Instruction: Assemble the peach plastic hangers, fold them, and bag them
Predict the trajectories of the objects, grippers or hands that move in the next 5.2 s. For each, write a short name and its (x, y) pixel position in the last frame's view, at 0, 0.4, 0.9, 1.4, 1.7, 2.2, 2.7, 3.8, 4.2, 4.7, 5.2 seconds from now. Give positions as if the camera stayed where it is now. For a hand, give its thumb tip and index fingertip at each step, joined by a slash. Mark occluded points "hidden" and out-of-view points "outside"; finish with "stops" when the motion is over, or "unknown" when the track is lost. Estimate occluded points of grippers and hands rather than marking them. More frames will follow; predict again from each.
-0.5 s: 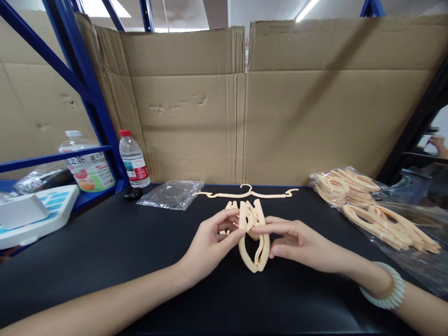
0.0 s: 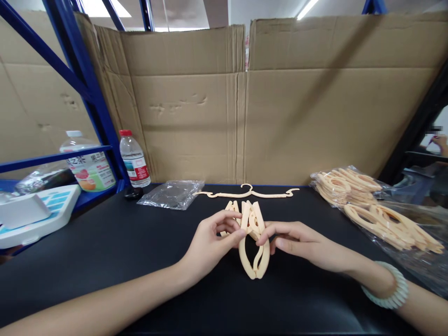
peach folding plastic hanger: (254, 243) (256, 244) (280, 223) (270, 220) stops
peach folding plastic hanger: (251, 193) (251, 193) (251, 193) (251, 193) (251, 193) (251, 193) (251, 193) (258, 195) (261, 186) (271, 168) (249, 190)
left hand: (247, 232)/(245, 220) (247, 232)/(247, 221) (248, 259)/(255, 223) (250, 269)/(258, 235) (249, 267)/(257, 234) (249, 266)/(256, 236) (218, 206)/(218, 202) (217, 210)/(217, 205) (217, 209)/(216, 204) (214, 203)/(212, 193) (225, 213)/(228, 198)
right hand: (275, 243)/(259, 246) (274, 249)/(252, 237) (277, 217)/(270, 214) (272, 238)/(263, 216) (269, 238)/(262, 215) (269, 237)/(262, 215) (287, 204)/(282, 198) (287, 204)/(287, 206) (290, 199)/(292, 203) (300, 191)/(302, 193) (290, 204)/(285, 201)

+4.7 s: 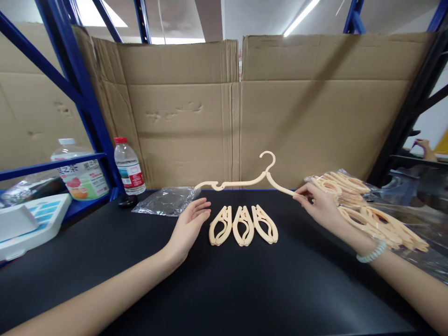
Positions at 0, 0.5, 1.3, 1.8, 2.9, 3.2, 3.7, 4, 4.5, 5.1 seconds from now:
peach folding plastic hanger: (266, 174) (245, 195) (242, 197) (252, 240) (249, 242) (249, 246) (251, 248) (252, 252) (256, 253) (261, 254)
left hand: (211, 209)/(208, 199) (222, 219)/(225, 204) (220, 214)/(219, 206) (230, 220)/(224, 211) (245, 241)/(248, 230) (245, 237)/(249, 225) (245, 236)/(245, 233) (246, 238)/(243, 236) (245, 240)/(248, 225) (249, 247)/(253, 240)
right hand: (295, 195)/(296, 197) (285, 208)/(280, 205) (284, 206)/(278, 194) (284, 205)/(285, 200) (266, 250)/(251, 244) (265, 256)/(250, 246) (270, 255)/(261, 252) (270, 258)/(254, 254) (272, 258)/(248, 241) (273, 256)/(258, 252)

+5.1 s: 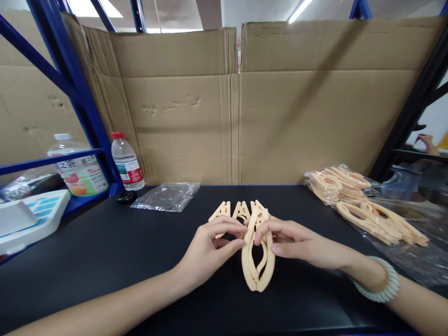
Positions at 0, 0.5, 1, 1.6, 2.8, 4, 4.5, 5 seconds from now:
peach folding plastic hanger: (258, 249) (285, 220) (287, 218) (283, 216) (252, 237) (248, 249) (246, 245) (247, 245)
left hand: (246, 242)/(251, 235) (237, 240)/(246, 225) (235, 253)/(243, 229) (243, 267)/(245, 229) (251, 238)/(253, 228) (247, 238)/(245, 230) (241, 234)/(241, 230) (244, 236)/(245, 233)
right hand: (270, 251)/(255, 248) (279, 211)/(266, 201) (277, 214)/(272, 197) (279, 221)/(276, 202) (250, 245)/(243, 212) (252, 240)/(250, 246) (254, 239)/(254, 250) (252, 244)/(253, 255)

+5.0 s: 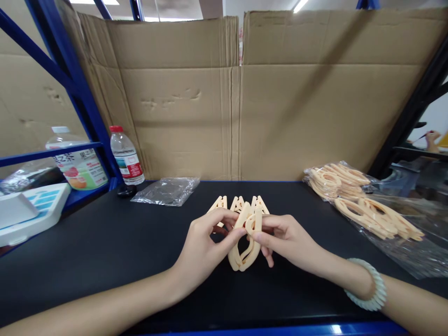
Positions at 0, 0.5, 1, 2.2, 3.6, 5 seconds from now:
peach folding plastic hanger: (246, 238) (250, 233) (251, 233) (251, 238) (259, 229) (281, 210)
left hand: (243, 230)/(244, 227) (244, 232)/(252, 223) (243, 231)/(250, 218) (244, 234)/(250, 224) (245, 237)/(248, 214) (245, 261)/(243, 224)
right hand: (250, 237)/(252, 247) (256, 228)/(252, 233) (257, 230)/(254, 238) (256, 229)/(257, 233) (264, 218)/(264, 221) (265, 258)/(257, 219)

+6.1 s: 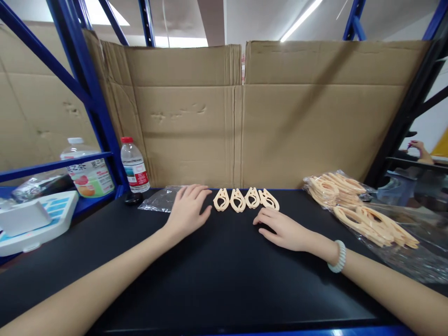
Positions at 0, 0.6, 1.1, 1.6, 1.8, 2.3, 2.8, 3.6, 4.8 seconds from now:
peach folding plastic hanger: (269, 200) (269, 200) (269, 200) (269, 200) (269, 200) (269, 200) (269, 200) (271, 199) (291, 197)
clear plastic bag: (165, 200) (174, 198) (189, 191) (274, 231) (292, 260) (271, 243) (265, 241) stops
left hand: (210, 205)/(212, 194) (191, 205)/(197, 188) (197, 197)/(208, 184) (243, 255)/(259, 255) (254, 266)/(261, 269) (262, 291)/(257, 275) (247, 239)/(249, 236) (245, 259)/(261, 263) (246, 268)/(259, 264)
right hand: (262, 229)/(254, 228) (266, 237)/(255, 228) (266, 238)/(255, 228) (293, 192)/(280, 192) (269, 222)/(257, 208) (259, 256)/(243, 231) (255, 259)/(239, 234) (289, 205)/(265, 201) (298, 195)/(291, 200)

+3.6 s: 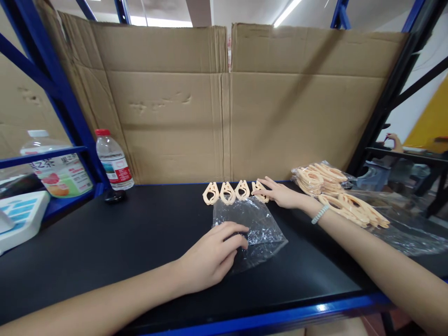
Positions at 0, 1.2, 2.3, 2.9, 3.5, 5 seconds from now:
peach folding plastic hanger: (242, 190) (242, 190) (242, 190) (242, 190) (242, 190) (257, 191)
peach folding plastic hanger: (260, 191) (278, 188) (278, 263) (270, 270) (259, 224) (255, 217)
clear plastic bag: (249, 232) (247, 231) (245, 233) (245, 241) (243, 238) (244, 236)
left hand: (232, 250)/(248, 253) (233, 258)/(246, 254) (231, 263)/(251, 254) (232, 244)/(248, 237) (226, 247)/(252, 239) (230, 246)/(248, 246)
right hand: (277, 196)/(253, 193) (285, 186)/(279, 191) (348, 322)/(295, 288) (332, 330)/(289, 295) (270, 245)/(261, 245) (270, 193)/(265, 191)

